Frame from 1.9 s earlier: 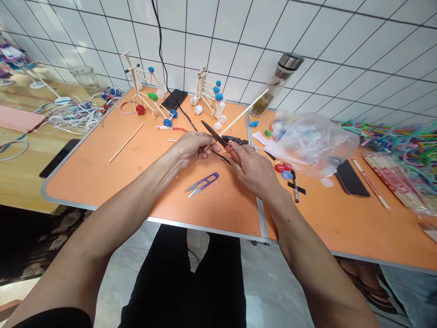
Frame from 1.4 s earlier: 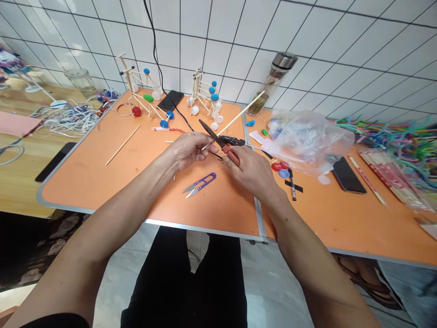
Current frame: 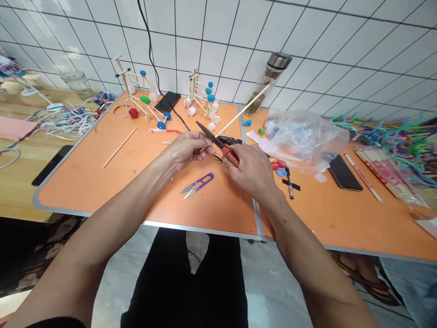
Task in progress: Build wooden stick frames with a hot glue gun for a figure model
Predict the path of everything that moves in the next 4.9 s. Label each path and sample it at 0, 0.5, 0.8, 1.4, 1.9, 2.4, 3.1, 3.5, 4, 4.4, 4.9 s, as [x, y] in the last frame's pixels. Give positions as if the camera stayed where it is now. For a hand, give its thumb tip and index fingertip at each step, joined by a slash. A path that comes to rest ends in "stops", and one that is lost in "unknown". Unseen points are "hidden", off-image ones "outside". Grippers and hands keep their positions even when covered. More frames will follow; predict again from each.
red-handled pliers: [225, 149] [225, 150] [224, 149] [236, 169] [256, 181] [257, 189] [276, 197] stops
long wooden stick: [240, 112] [242, 113] [238, 117] [237, 149] [260, 155] stops
short wooden stick piece: hidden hidden hidden hidden hidden [219, 160] [190, 131] [195, 148] [195, 149] [200, 149] [199, 149]
fork-shaped wooden stick frame: [168, 144] [168, 144] [168, 144] [168, 144] [168, 144] [168, 144] [168, 144] [168, 160] [167, 157] [171, 133] [188, 122]
left hand: [213, 143]/[209, 144] [215, 141]/[208, 144] [209, 137]/[208, 140] [223, 162]/[221, 166] [234, 170]/[234, 175] [223, 155]/[217, 157] [197, 123]/[184, 129] [160, 163]/[159, 160] [163, 159]/[162, 161] [174, 135]/[169, 136] [191, 115]/[190, 119]
right hand: [225, 157]/[225, 156] [224, 158]/[224, 159] [224, 158]/[224, 158] [229, 174]/[234, 183] [246, 177]/[253, 195] [252, 192]/[260, 191] [191, 134]/[192, 129] [202, 150]/[197, 151] [198, 153]/[198, 152] [205, 150]/[200, 148] [194, 152]/[195, 150]

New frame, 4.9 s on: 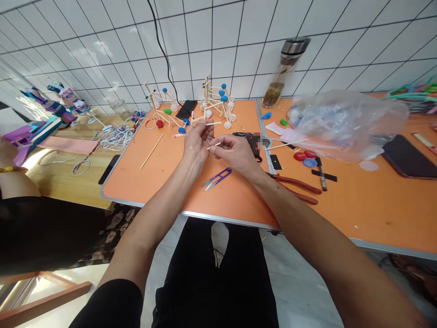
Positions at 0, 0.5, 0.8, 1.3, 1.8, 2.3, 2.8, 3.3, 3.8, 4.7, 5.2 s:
short wooden stick piece: [214, 146] [227, 133] stops
fork-shaped wooden stick frame: [203, 124] [200, 116] [203, 118] [204, 119] stops
left hand: [206, 118]/[205, 121] [204, 115]/[198, 120] [209, 118]/[202, 122] [211, 118]/[203, 123] [210, 120]/[204, 124] [211, 120]/[204, 124] [212, 121]/[204, 124] [213, 116]/[206, 127] stops
right hand: [209, 149]/[210, 147] [221, 131]/[222, 133] [221, 130]/[225, 136] stops

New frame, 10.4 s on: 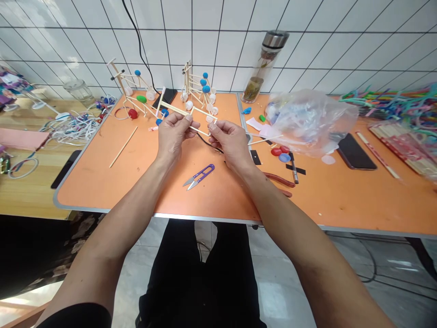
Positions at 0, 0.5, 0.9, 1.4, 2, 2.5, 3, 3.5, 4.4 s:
fork-shaped wooden stick frame: [188, 113] [188, 113] [188, 113] [187, 115] [184, 116] [176, 151] [161, 150] stops
left hand: [198, 108]/[189, 121] [198, 109]/[189, 120] [195, 107]/[189, 121] [192, 104]/[188, 120] [189, 103]/[186, 119] [180, 143]/[174, 146] [155, 152]/[149, 157] [205, 140]/[202, 140] [214, 126]/[204, 139]
right hand: [205, 120]/[211, 131] [205, 119]/[211, 131] [205, 119]/[211, 132] [204, 120]/[211, 132] [201, 124]/[208, 134] [202, 123]/[210, 134] [203, 134]/[207, 130] [206, 120]/[210, 129] [210, 124]/[209, 126]

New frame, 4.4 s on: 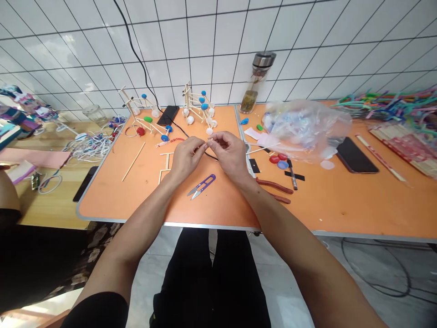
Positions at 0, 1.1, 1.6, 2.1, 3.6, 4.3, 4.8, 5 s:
red-handled pliers: [265, 184] [265, 184] [256, 183] [268, 174] [222, 148] stops
left hand: [212, 142]/[205, 152] [211, 140]/[207, 144] [214, 142]/[208, 145] [211, 138]/[206, 142] [212, 137]/[209, 140] [213, 136]/[208, 141] [211, 135]/[205, 140] [210, 136]/[208, 139]
right hand: [208, 140]/[208, 142] [210, 145]/[207, 145] [259, 190]/[258, 179] [265, 181]/[262, 171] [216, 153]/[215, 155] stops

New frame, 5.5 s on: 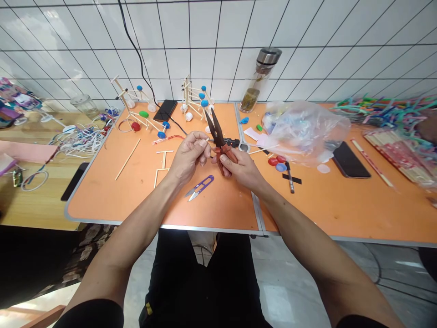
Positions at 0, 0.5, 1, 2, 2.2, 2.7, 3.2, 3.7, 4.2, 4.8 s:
left hand: [214, 138]/[206, 141] [213, 142]/[206, 140] [213, 141]/[207, 140] [211, 139]/[204, 139] [213, 140]/[204, 143] [215, 141]/[205, 142] [213, 143]/[206, 145] [212, 145]/[205, 146] stops
right hand: [217, 154]/[213, 159] [217, 155]/[215, 162] [217, 156]/[215, 159] [218, 155]/[214, 159] [217, 156]/[215, 162] [215, 157]/[215, 162] [216, 158]/[213, 156] [219, 159]/[214, 148] [221, 159]/[215, 147] [221, 159]/[215, 154]

